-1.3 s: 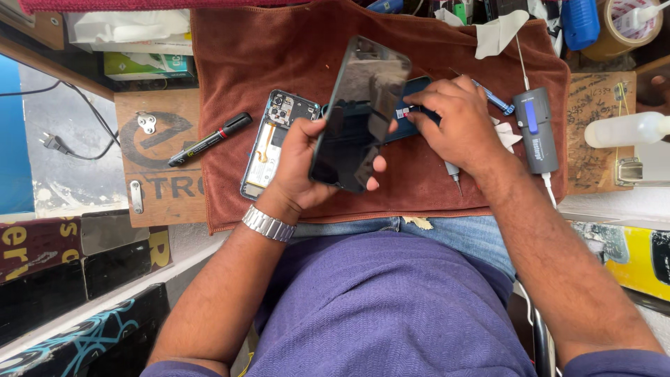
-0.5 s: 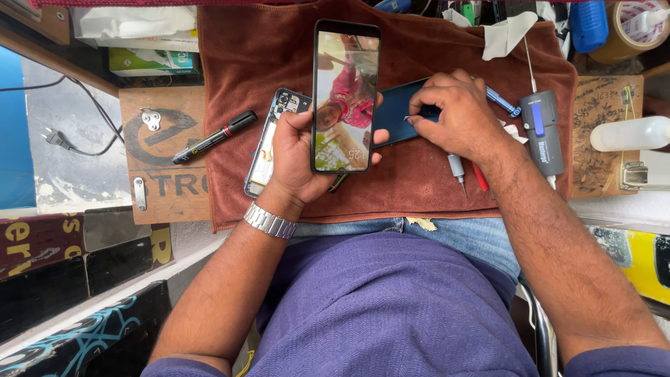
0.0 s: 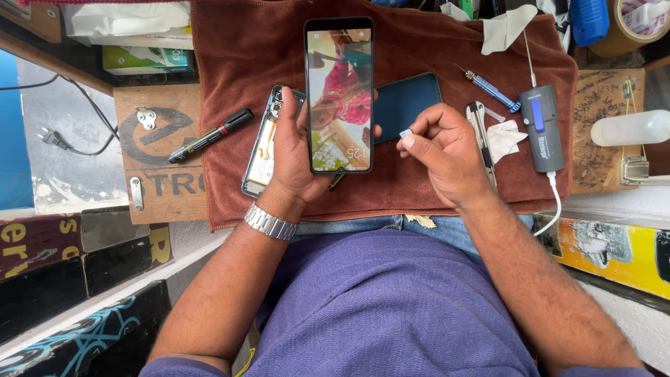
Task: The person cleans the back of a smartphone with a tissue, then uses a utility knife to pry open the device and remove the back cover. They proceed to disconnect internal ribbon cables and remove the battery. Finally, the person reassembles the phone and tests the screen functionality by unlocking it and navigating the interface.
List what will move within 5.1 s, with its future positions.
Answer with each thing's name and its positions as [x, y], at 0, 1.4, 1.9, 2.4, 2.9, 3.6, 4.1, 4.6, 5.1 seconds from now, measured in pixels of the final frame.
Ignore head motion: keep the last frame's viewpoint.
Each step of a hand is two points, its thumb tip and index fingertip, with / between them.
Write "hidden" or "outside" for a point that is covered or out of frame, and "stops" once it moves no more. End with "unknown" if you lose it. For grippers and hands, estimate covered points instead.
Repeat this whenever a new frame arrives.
black smartphone with dark green edges: [340, 95] [360, 103] [358, 104] [341, 101] [355, 111] [397, 139] [386, 112] [349, 111] [349, 110]
left hand: [280, 87]/[353, 80] [307, 100]/[358, 93] [317, 113]/[351, 98] [301, 112]/[348, 94] [310, 112]/[366, 103] [334, 116]/[405, 122] [283, 97]/[375, 111] [292, 98]/[367, 89] [291, 98]/[369, 85]
right hand: [409, 138]/[415, 132] [389, 162]/[390, 157] [402, 151]/[406, 147] [419, 151]/[405, 143] [405, 165]/[397, 158] [435, 174]/[434, 129] [394, 184]/[416, 125] [391, 184]/[393, 134] [380, 196]/[384, 150]

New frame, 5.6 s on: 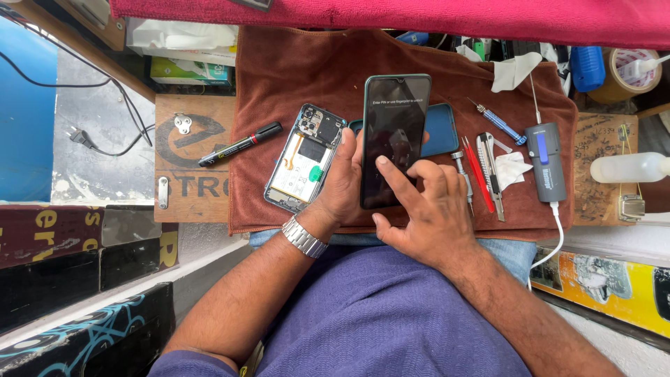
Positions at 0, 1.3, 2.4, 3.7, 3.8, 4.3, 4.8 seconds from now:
right hand: [376, 220]/[379, 165] [378, 318]/[405, 321] [395, 183]/[426, 122] [407, 204]/[400, 197] [407, 204]/[400, 197] [403, 207]/[393, 198] [399, 200]/[428, 155]

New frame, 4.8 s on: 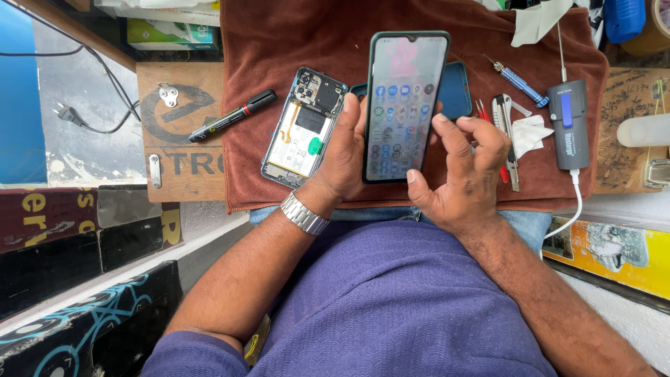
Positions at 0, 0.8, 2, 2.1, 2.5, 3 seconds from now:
black smartphone with dark green edges: [404, 107] [398, 104] [393, 101] [391, 101] [408, 110] [390, 97]
left hand: [347, 95]/[417, 90] [342, 95]/[413, 86] [332, 88]/[406, 80] [331, 88]/[405, 79] [350, 94]/[420, 92] [329, 87]/[403, 77]
right hand: [408, 170]/[441, 120] [404, 177]/[419, 141] [410, 178]/[420, 143] [405, 181]/[411, 152] [436, 139]/[483, 77] [417, 173]/[420, 152]

